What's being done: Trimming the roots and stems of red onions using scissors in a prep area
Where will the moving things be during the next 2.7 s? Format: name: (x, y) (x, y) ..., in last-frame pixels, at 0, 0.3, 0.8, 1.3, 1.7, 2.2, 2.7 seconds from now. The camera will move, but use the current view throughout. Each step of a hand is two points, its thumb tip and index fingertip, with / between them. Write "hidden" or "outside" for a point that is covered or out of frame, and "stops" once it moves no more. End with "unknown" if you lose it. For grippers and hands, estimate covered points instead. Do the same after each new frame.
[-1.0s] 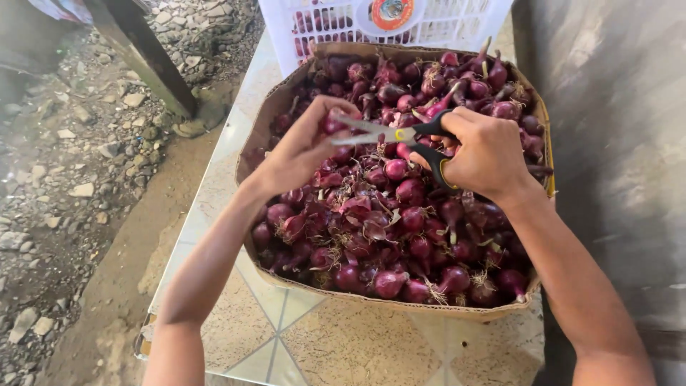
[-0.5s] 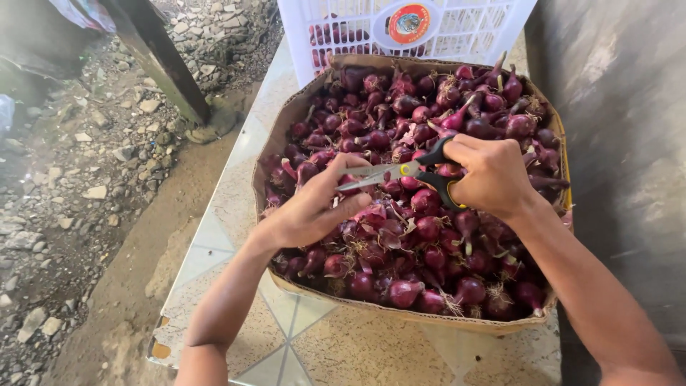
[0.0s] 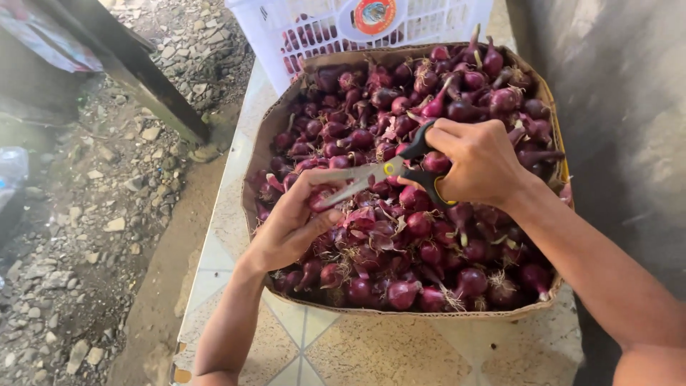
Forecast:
black and yellow scissors: (392, 167) (389, 179) (388, 184) (389, 180) (389, 183) (386, 187) (384, 189)
small red onion: (322, 199) (322, 206) (321, 211) (320, 211) (324, 209) (320, 214) hidden
left hand: (339, 219)/(347, 183) (342, 220)/(353, 176) (344, 224)/(351, 189) (345, 221)/(353, 188) (342, 221)/(347, 167) (347, 226)/(349, 170) (331, 225)/(347, 195)
right hand: (424, 151)/(437, 159) (427, 158)/(437, 167) (431, 161)/(440, 175) (444, 159)/(440, 171) (424, 154)/(435, 170) (426, 159)/(425, 168) (406, 170)/(442, 178)

